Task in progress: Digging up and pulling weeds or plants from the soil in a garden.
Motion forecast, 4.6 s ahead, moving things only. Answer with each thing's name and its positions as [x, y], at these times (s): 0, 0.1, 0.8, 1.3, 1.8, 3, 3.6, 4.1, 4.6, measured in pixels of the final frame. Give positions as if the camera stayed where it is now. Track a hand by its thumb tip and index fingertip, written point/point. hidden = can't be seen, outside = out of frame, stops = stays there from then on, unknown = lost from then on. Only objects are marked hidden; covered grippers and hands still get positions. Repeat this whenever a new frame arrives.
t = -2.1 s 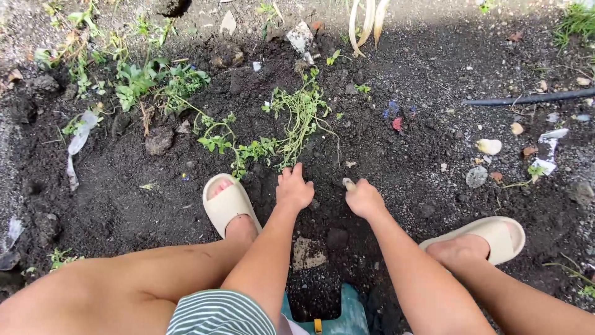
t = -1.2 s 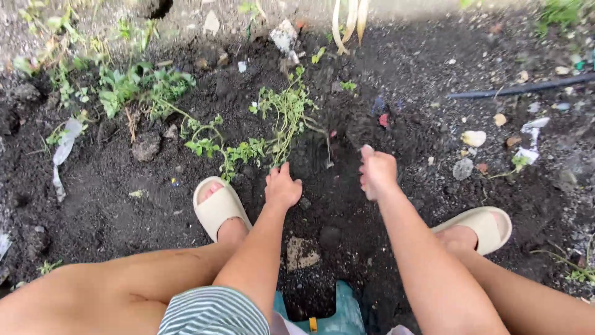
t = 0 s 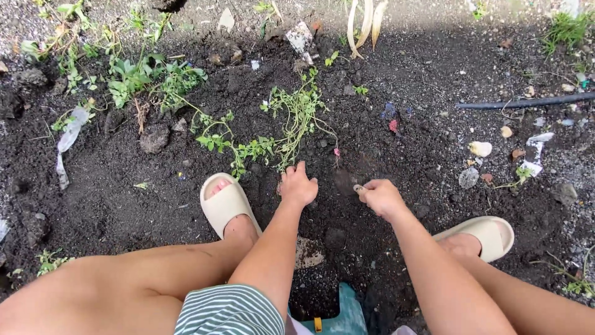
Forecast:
small hand trowel: [353, 186] [348, 185] [348, 185] [351, 187] [345, 178] [354, 187] [377, 182] [354, 190] [375, 182]
left hand: [315, 181]/[300, 161] [315, 182]/[301, 163] [316, 181]/[301, 163] [311, 179]/[296, 159] [315, 179]/[300, 161] [305, 191]/[294, 176] [296, 193]/[298, 186] [302, 196]/[305, 182] [294, 170]/[293, 167]
right hand: [362, 193]/[361, 197] [352, 192]/[355, 190] [351, 192]/[353, 189] [354, 203]/[357, 194] [346, 195]/[351, 188] [363, 216]/[360, 195] [389, 202]/[384, 192] [365, 201]/[365, 195] [383, 187]/[384, 182]

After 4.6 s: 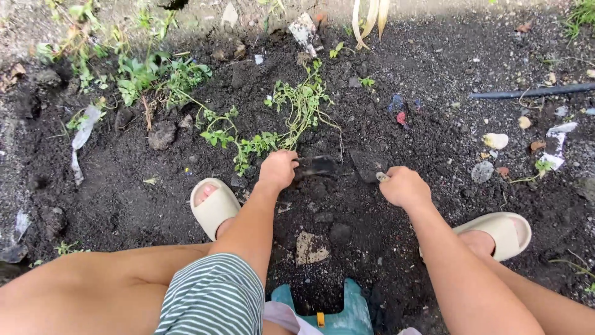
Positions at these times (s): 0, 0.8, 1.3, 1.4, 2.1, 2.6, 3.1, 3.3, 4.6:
small hand trowel: [377, 173] [356, 166] [340, 173] [342, 176] [363, 152] [353, 172] [353, 161] [353, 173] [370, 152]
flat blue-gray shard: [318, 167] [234, 20] stops
flat gray stone: hidden hidden [300, 153] [301, 156] [239, 11] stops
left hand: [295, 164]/[294, 161] [317, 129]/[312, 123] [308, 177]/[301, 159] [305, 182]/[305, 170] [294, 91]/[278, 83] [302, 164]/[295, 157] [303, 169]/[296, 162] [304, 168]/[297, 161] [307, 172]/[302, 168]
right hand: [384, 178]/[386, 173] [364, 186]/[362, 176] [355, 192]/[348, 179] [356, 193]/[350, 179] [365, 179]/[363, 160] [377, 201]/[362, 184] [363, 184]/[357, 169] [375, 194]/[358, 180] [380, 172]/[376, 166]

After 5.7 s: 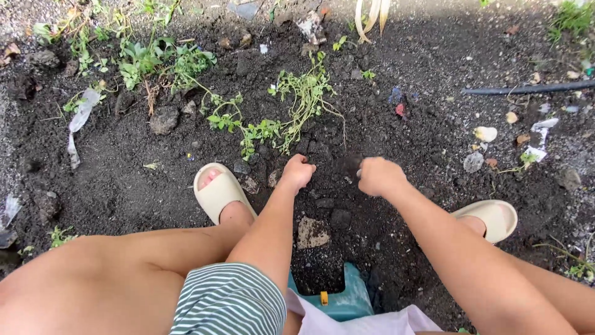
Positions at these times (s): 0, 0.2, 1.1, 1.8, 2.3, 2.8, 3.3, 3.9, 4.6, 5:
small hand trowel: [358, 170] [368, 150] [345, 161] [320, 196] [369, 151] [345, 169] [349, 144] [353, 159] [360, 145] [356, 157]
left hand: [313, 169]/[307, 166] [314, 171]/[305, 162] [311, 179]/[302, 161] [286, 174]/[282, 167] [284, 188]/[285, 178] [303, 177]/[304, 170] [307, 167]/[305, 160] [307, 165]/[304, 159] [305, 168]/[302, 163] [307, 169]/[303, 163]
right hand: [365, 183]/[367, 177] [370, 172]/[369, 166] [357, 169]/[349, 164] [347, 217]/[327, 200] [377, 178]/[370, 160] [356, 198]/[349, 178] [353, 166]/[356, 164] [365, 183]/[358, 166] [361, 165]/[361, 151] [367, 180]/[363, 173]

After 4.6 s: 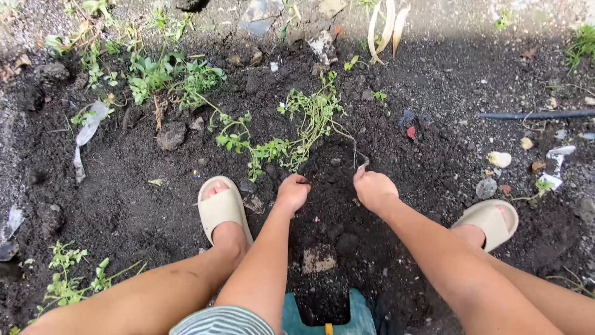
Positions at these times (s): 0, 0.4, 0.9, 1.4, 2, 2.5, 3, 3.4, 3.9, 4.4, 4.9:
small hand trowel: [363, 164] [360, 177] [362, 170] [371, 170] [350, 150] [356, 148] [341, 165] [332, 154] [342, 147] [352, 185] [332, 162]
right hand: [364, 184]/[364, 169] [370, 201]/[366, 193] [341, 188]/[343, 189] [365, 194]/[369, 180] [346, 172]/[350, 167] [370, 168]/[359, 155] [349, 206]/[344, 175] [339, 180]/[337, 163] [364, 170]/[350, 155] [370, 207]/[357, 192] [335, 199]/[336, 171]

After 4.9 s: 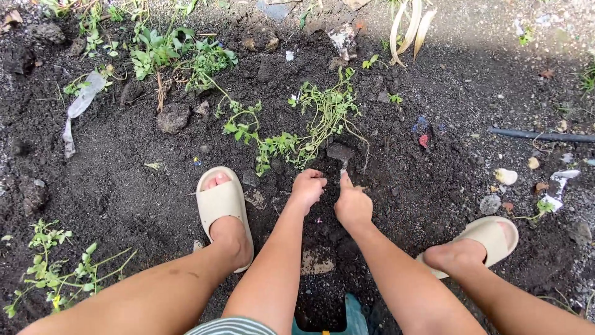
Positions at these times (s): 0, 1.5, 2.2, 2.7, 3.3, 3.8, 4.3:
small hand trowel: [344, 164] [340, 152] [359, 142] [354, 182] [354, 156] [344, 191] [344, 219]
left hand: [324, 182]/[323, 178] [324, 179]/[322, 175] [321, 180]/[320, 176] [316, 182]/[314, 177] [321, 189]/[316, 183] [317, 187]/[318, 174] [315, 219]/[318, 199]
right hand: [342, 201]/[347, 173] [339, 183]/[343, 168] [371, 144]/[360, 146] [364, 210]/[360, 200] [358, 181]/[353, 169] [358, 217]/[353, 201] [365, 248]/[352, 230]

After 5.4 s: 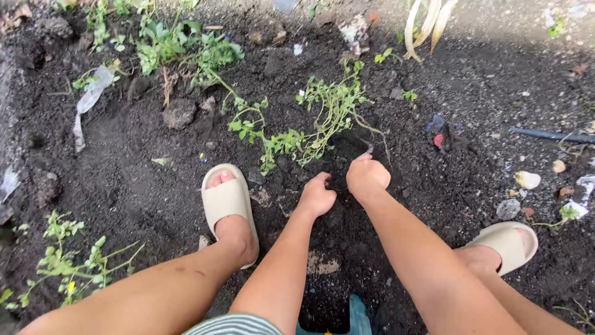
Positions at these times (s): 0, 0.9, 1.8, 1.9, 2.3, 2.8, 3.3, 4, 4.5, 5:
small hand trowel: [365, 151] [359, 188] [351, 183] [356, 199] [367, 162] [358, 166] [353, 207] [381, 176] [355, 166] [348, 198]
left hand: [329, 192]/[328, 175] [322, 178]/[318, 163] [331, 183]/[329, 170] [331, 182]/[330, 169] [328, 182]/[324, 168] [326, 183]/[321, 168] [322, 200]/[323, 183] [317, 196]/[321, 183] [311, 186]/[312, 173] [307, 192]/[309, 171]
right hand: [360, 172]/[368, 166] [359, 201]/[365, 197] [358, 208]/[359, 204] [355, 214]/[358, 201] [366, 186]/[372, 180] [357, 183]/[360, 175] [361, 233]/[363, 221] [391, 194]/[393, 188] [359, 182]/[363, 176] [360, 221]/[361, 210]

